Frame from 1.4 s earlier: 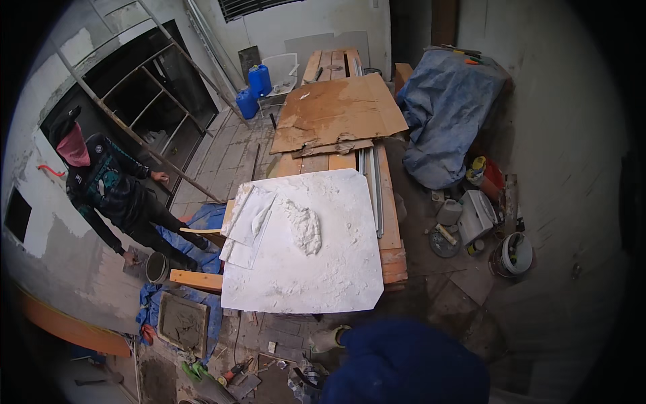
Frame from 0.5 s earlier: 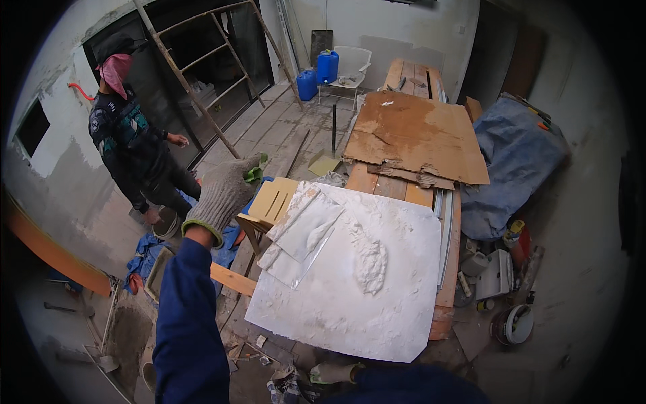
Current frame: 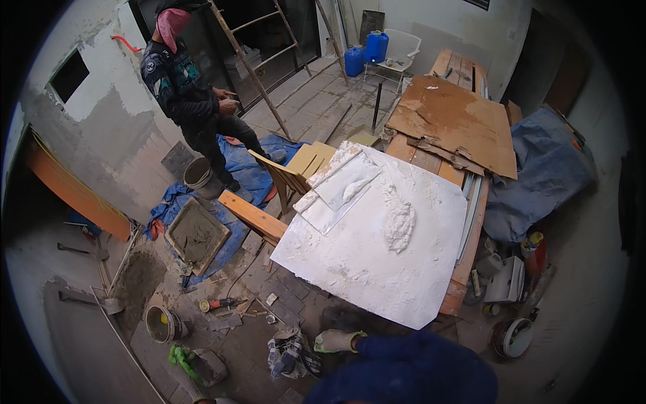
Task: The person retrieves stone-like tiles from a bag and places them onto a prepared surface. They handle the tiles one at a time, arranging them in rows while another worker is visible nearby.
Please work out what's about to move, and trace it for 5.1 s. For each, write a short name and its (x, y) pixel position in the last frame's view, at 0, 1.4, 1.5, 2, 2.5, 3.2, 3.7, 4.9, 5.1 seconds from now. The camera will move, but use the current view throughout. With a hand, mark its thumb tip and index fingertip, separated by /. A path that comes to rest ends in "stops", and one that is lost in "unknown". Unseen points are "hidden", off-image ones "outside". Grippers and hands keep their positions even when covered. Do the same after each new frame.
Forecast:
blue and white woven cement sack: (291, 353) (278, 355) (280, 355) (281, 357) (288, 352) (297, 352) (283, 367) (286, 361) (289, 362)
left hand: (177, 353)/(177, 345) (323, 349)/(322, 352) (323, 349)/(324, 353) (305, 345)/(302, 347) (292, 362)/(278, 357) (307, 366)/(298, 368) (279, 395)/(274, 392) (293, 388)/(286, 393) (295, 390)/(288, 395)
right hand: (315, 351)/(319, 346) (290, 338)/(280, 324) (289, 338)/(278, 325) (279, 340)/(275, 337) (268, 339)/(268, 337) (290, 337)/(288, 330) (270, 355)/(271, 357) (271, 319)/(264, 313) (275, 322)/(266, 317)

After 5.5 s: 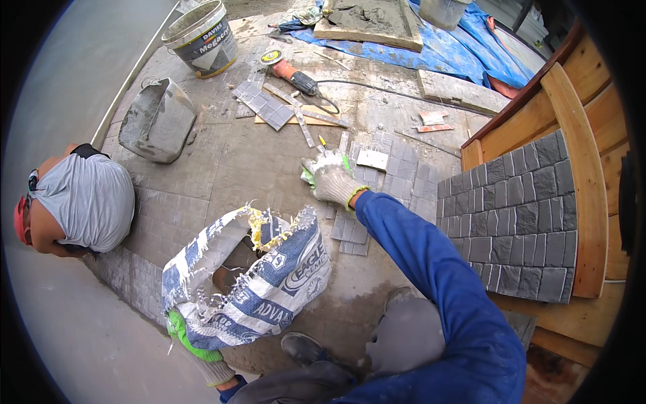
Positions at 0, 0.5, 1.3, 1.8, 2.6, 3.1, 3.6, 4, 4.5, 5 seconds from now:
small whitish wooden block with string: (372, 159) (372, 159) (372, 159) (372, 150) (427, 279) (439, 248) (590, 185) (451, 206) (408, 234) (574, 208)
narrow gray tile strip with tan underside: (341, 149) (337, 174) stops
left hand: (190, 314)/(170, 303) (191, 304)/(165, 291) (365, 140)/(363, 104) (368, 161)/(361, 153) (413, 283)/(421, 268) (389, 244)/(381, 226) (327, 155)/(337, 175) (340, 111)/(345, 151) (450, 186)/(450, 128) (400, 179)/(378, 135)
right hand: (314, 182)/(309, 166) (319, 166)/(331, 146) (384, 269)/(391, 257) (375, 283)/(381, 267) (443, 249)/(416, 240) (453, 245)/(435, 233) (604, 182)/(594, 147) (468, 206)/(453, 187) (422, 219)/(416, 201) (596, 201)/(573, 169)

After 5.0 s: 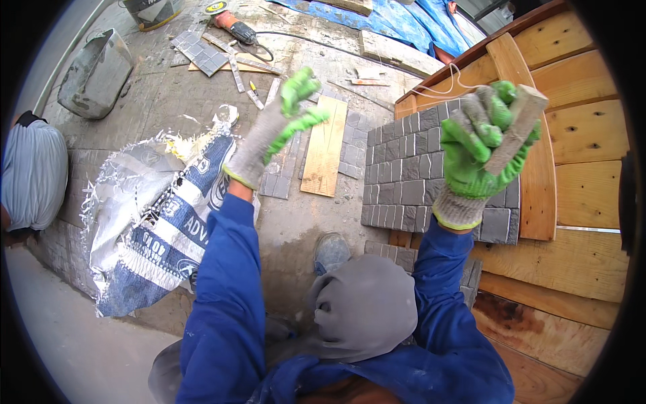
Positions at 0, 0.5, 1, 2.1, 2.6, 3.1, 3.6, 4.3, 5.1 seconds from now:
small whitish wooden block with string: (516, 129) (469, 77) (336, 139) (409, 75) (383, 80) (371, 75) (367, 74) (390, 61) hidden
long gray tile piece with tan underside: (325, 146) (325, 146) (325, 146) (327, 143) (325, 145) (322, 140) (279, 142) (284, 153) (284, 153)
left hand: (327, 108)/(308, 71) (350, 114)/(361, 132) (368, 164)/(357, 164) (329, 173)/(295, 145) (319, 166)/(284, 146) (320, 184)/(293, 149) (289, 190)/(258, 160) (327, 145)/(322, 127) (325, 95)/(323, 94)
right hand: (540, 131)/(513, 94) (501, 77)/(465, 49) (365, 141)/(355, 137) (424, 68)/(421, 65) (381, 73)/(381, 75) (360, 84)/(372, 92) (360, 89)/(359, 81) (385, 59)/(395, 58) (371, 86)/(375, 88)

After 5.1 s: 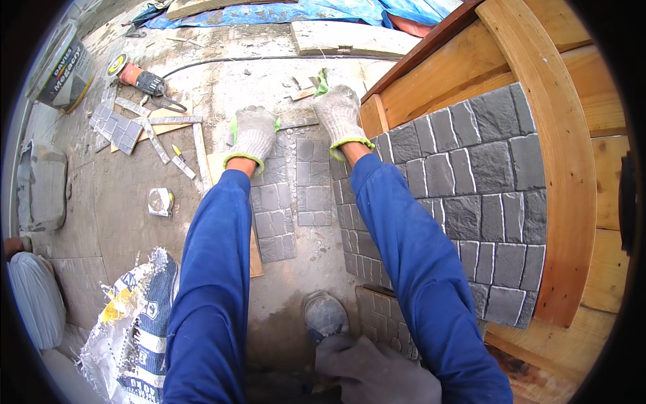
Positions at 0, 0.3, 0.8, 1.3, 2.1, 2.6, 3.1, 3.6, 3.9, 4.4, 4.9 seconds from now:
blue and white woven cement sack: (131, 333) (131, 333) (131, 333) (131, 333) (131, 333) (131, 333) (131, 333) (151, 357) outside (152, 380) (146, 399)
thin gray tile strip: (297, 123) (277, 130) (260, 214) (279, 224) (281, 232) (271, 229) outside (71, 351) outside (149, 392) hidden
left hand: (266, 123)/(265, 121) (227, 136)/(224, 131) (264, 237)/(264, 229) (286, 252)/(286, 239) (289, 259)/(292, 249) (300, 244)/(308, 255) (214, 390)/(200, 378) outside/(144, 385) outside (129, 388)/(112, 376) (111, 389)/(89, 373)
right hand: (318, 96)/(325, 96) (334, 89)/(336, 86) (315, 129)/(336, 108) (295, 130)/(304, 118) (228, 144)/(235, 137) (245, 134)/(264, 117) (226, 177)/(223, 164) (170, 333)/(153, 277) (197, 374)/(176, 344) (185, 366)/(183, 347) (154, 368)/(152, 358)

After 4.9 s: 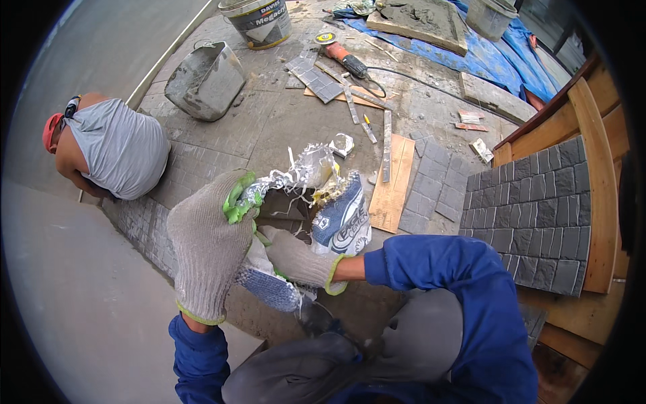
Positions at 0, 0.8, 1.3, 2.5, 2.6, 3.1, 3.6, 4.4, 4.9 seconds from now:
blue and white woven cement sack: (303, 222) (339, 225) (301, 254) (307, 218) (314, 219) (276, 218) (340, 203) (307, 207) (304, 201)
narrow gray tile strip with tan underside: (387, 146) (387, 146) (387, 146) (387, 146) (387, 146) (387, 146) (385, 140) (391, 170) (286, 217)
left hand: (248, 207)/(241, 178) (282, 210)/(272, 189) (249, 272)/(237, 262) (184, 224)/(181, 211) (190, 224)/(188, 214) (163, 193)/(157, 196) (316, 196)/(293, 150) (318, 292)/(320, 279) (299, 293)/(307, 281)
right hand: (261, 249)/(261, 243) (260, 248)/(262, 230) (293, 311)/(275, 274) (364, 184)/(384, 149) (371, 177)/(392, 143) (328, 243)/(335, 231) (377, 158)/(392, 153) (458, 209)/(456, 165) (325, 233)/(320, 211)

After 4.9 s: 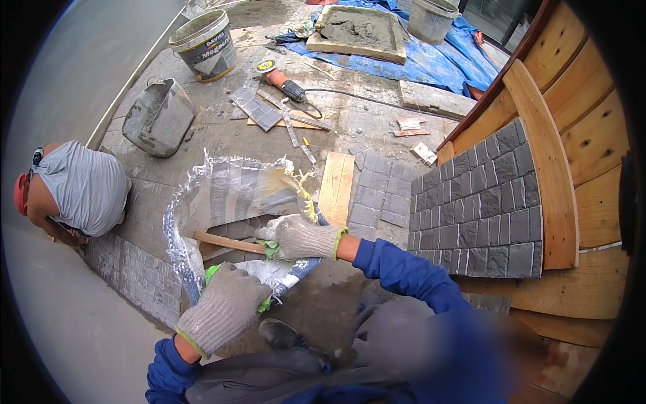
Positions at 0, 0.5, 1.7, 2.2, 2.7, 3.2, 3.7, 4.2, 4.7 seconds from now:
blue and white woven cement sack: (242, 227) (248, 234) (243, 232) (249, 232) (248, 235) (248, 238) (239, 232) (246, 235) (256, 236)
narrow gray tile strip with tan underside: (234, 243) (255, 244) stops
small gray tile offcut: (358, 155) hidden (354, 157) (360, 152) (377, 140) (372, 119) (243, 253) (248, 251) (255, 247)
left hand: (251, 311)/(257, 300) (233, 308)/(239, 298) (239, 302)/(244, 296) (252, 313)/(256, 305) (254, 317)/(259, 311) (257, 318)/(263, 311) (259, 320)/(264, 311) (244, 319)/(248, 313) (246, 311)/(253, 305)
right hand: (271, 254)/(264, 235) (337, 153)/(347, 142) (351, 159)/(366, 146) (360, 158)/(372, 154) (367, 151)/(381, 150) (361, 132)/(365, 131) (269, 267)/(240, 228) (266, 273)/(256, 246) (368, 206)/(396, 196)

